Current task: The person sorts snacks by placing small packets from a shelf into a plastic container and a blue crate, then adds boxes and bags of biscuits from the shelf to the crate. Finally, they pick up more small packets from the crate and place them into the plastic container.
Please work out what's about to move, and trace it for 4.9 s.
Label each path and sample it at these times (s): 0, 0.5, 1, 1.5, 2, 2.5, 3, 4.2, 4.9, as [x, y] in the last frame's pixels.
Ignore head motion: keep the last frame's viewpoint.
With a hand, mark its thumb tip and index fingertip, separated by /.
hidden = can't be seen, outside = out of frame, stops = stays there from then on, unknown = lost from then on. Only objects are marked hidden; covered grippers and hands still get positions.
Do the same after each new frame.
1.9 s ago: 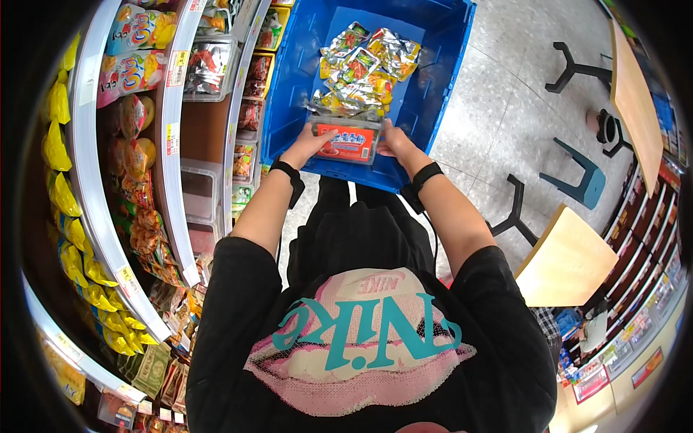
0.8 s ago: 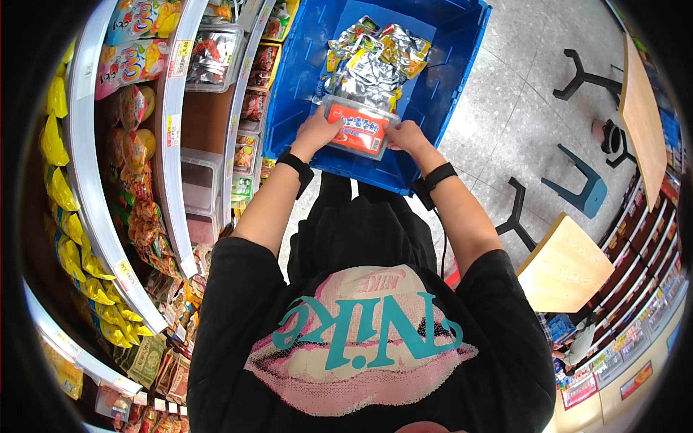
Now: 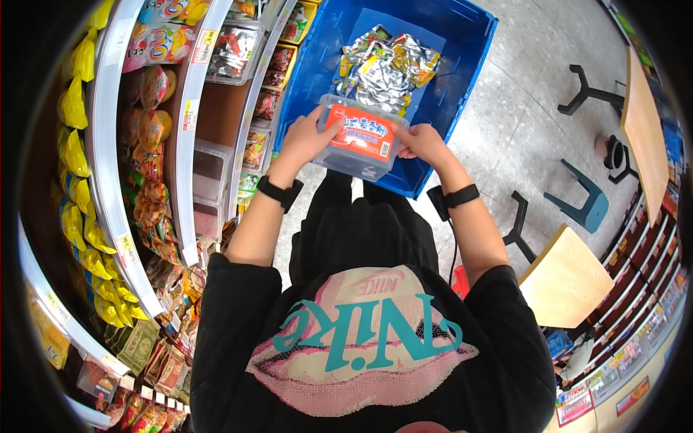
clear plastic tub with orange label: [357, 137] [327, 107] [245, 122] [217, 126] [220, 113] stops
clear plastic tub with red label: [233, 52] [233, 52] [233, 52] [233, 52] [233, 52] [233, 52] [235, 55] [291, 89] [361, 127]
bunch of silver and red snack packets: [232, 51] [232, 51] [232, 51] [232, 51] [232, 51] [232, 51] [233, 51] [282, 88] [364, 108]
left hand: [346, 126]/[321, 110] [290, 140]/[280, 120] [247, 159]/[253, 144] [235, 147]/[238, 143] [245, 165]/[246, 156] [254, 163]/[258, 157] [254, 161]/[260, 155] [270, 132]/[250, 103] [350, 129]/[347, 118]
right hand: [392, 126]/[402, 147] [376, 126]/[370, 140] [292, 142]/[313, 142] [241, 152]/[261, 147] [223, 140]/[238, 138] [227, 137]/[245, 136] [236, 73]/[248, 75] [339, 119]/[345, 118] [398, 121]/[401, 132]

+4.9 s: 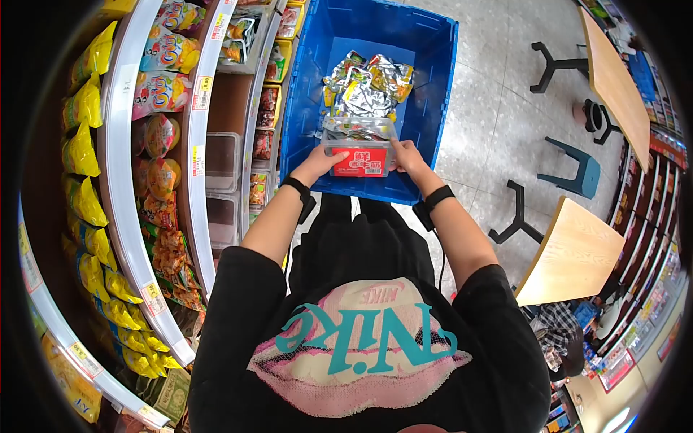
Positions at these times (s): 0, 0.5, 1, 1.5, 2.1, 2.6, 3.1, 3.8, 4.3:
clear plastic tub with red label: [358, 149] [360, 147] [365, 148] [371, 147] [374, 148] [317, 107] [243, 113] [232, 99] [230, 106]
bunch of silver and red snack packets: [358, 131] [357, 117] [350, 143] stops
left hand: [349, 153]/[343, 144] [349, 139]/[330, 147] [351, 138]/[331, 154] [353, 132]/[339, 156] [348, 138]/[346, 166] [285, 135]/[269, 112] [259, 171]/[243, 156] [240, 179]/[233, 162] [250, 188]/[238, 175]
right hand: [390, 138]/[394, 148] [386, 137]/[391, 136] [387, 143]/[399, 142] [392, 126]/[400, 123] [394, 116]/[400, 116] [359, 118]/[359, 135] [277, 100]/[294, 119] [238, 99]/[252, 117] [233, 111]/[248, 121]

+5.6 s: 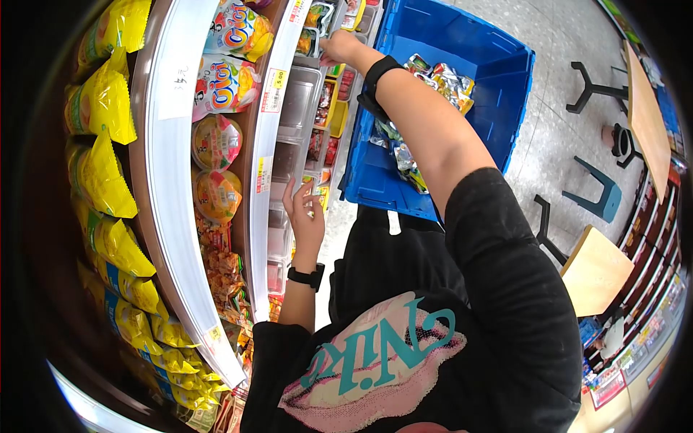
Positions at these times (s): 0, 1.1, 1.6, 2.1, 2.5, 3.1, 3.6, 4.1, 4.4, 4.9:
white cardboard snack display box: [314, 32] [321, 31] [330, 33] [327, 34] [339, 36] [352, 37] [437, 82] [454, 170] [445, 181] [438, 157]
bunch of white, green and orange snack packets: [312, 30] [322, 28] [333, 29] [328, 32] [342, 32] [358, 25] [458, 95] [489, 189] [487, 185] [475, 148]
left hand: [318, 198]/[311, 185] [318, 196]/[308, 176] [320, 194]/[312, 176] [320, 196]/[313, 178] [354, 178]/[344, 151] [357, 181]/[345, 153] [359, 177]/[337, 151] [424, 198]/[413, 164] [420, 199]/[413, 177] [416, 166]/[403, 162]
right hand: [317, 45]/[326, 53] [336, 48]/[339, 57] [346, 46]/[352, 63] [347, 47]/[344, 56] [366, 50]/[363, 57] [381, 46]/[382, 63] [476, 119]/[463, 121] [486, 192]/[475, 196] [479, 177]/[465, 199] [473, 142]/[462, 168]

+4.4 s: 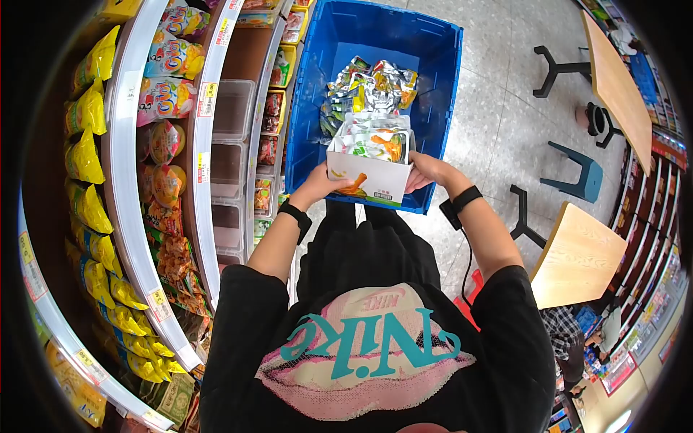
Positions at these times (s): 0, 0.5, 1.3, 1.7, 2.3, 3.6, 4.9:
white cardboard snack display box: [369, 160] [362, 139] [361, 148] [350, 135] [352, 112] [324, 80] [248, 43]
bunch of white, green and orange snack packets: [371, 140] [358, 109] [359, 75] stops
left hand: [352, 183]/[346, 164] [346, 153]/[338, 153] [334, 146]/[324, 154] [315, 137]/[314, 143] [312, 120]/[315, 117] [297, 160]/[283, 142] [278, 196]/[276, 186]
right hand: [409, 154]/[401, 180] [398, 121]/[397, 151] [395, 145]/[398, 155] [382, 135]/[393, 128] [390, 120]/[397, 105] [374, 81]/[372, 74] [243, 63]/[261, 42]

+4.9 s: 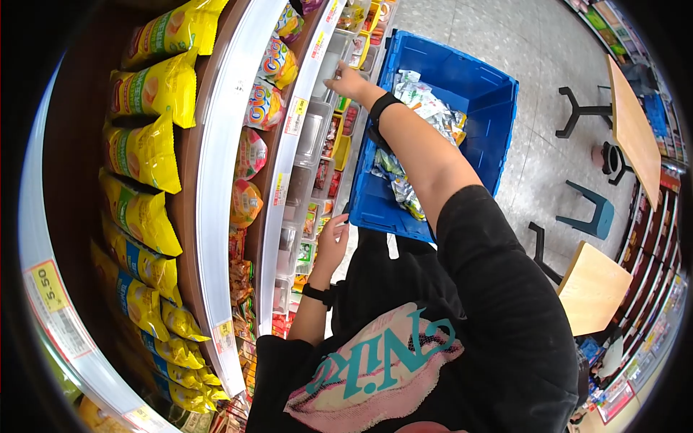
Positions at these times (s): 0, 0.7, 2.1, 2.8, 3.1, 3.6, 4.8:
large blue plastic crate: [435, 135] [435, 135] [430, 146] [431, 149] [430, 149] [432, 146] [438, 148]
left hand: [348, 227]/[345, 215] [353, 227]/[353, 215] [375, 235]/[379, 225] [384, 249]/[383, 227] [386, 251]/[383, 227] [382, 254]/[384, 229] [413, 241]/[404, 238]
right hand: [321, 82]/[337, 63] [338, 85]/[345, 89] [479, 239]/[474, 233] [476, 239]/[474, 233] [475, 240]/[474, 233] [470, 242]/[472, 233] [541, 243]/[538, 233]

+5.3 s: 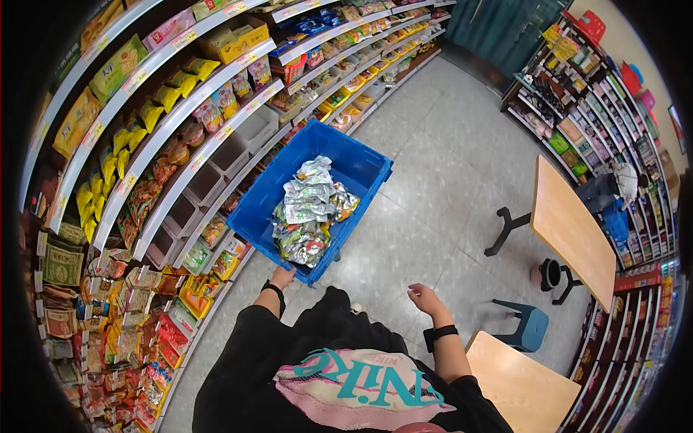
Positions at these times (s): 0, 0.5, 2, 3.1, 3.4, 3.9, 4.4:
large blue plastic crate: [311, 200] [309, 198] [278, 201] [237, 206] stops
dark brown chocolate biscuit boxes: hidden hidden [38, 198] [43, 187] stops
bunch of silver and red snack packets: [302, 242] [302, 244] [275, 245] [239, 246] stops
bunch of white, green and orange snack packets: [309, 194] [308, 192] [262, 193] [133, 210] stops
left hand: [296, 267]/[292, 271] [295, 272]/[292, 278] [77, 164]/[70, 152] [42, 200]/[32, 204] [43, 199]/[35, 200] [45, 196]/[38, 194] [47, 196]/[41, 194]
right hand: [408, 292]/[410, 287] [407, 267]/[409, 263] [288, 253]/[291, 244] [188, 219]/[189, 212] [102, 175]/[100, 167] [88, 125]/[93, 97] [82, 125]/[91, 103]

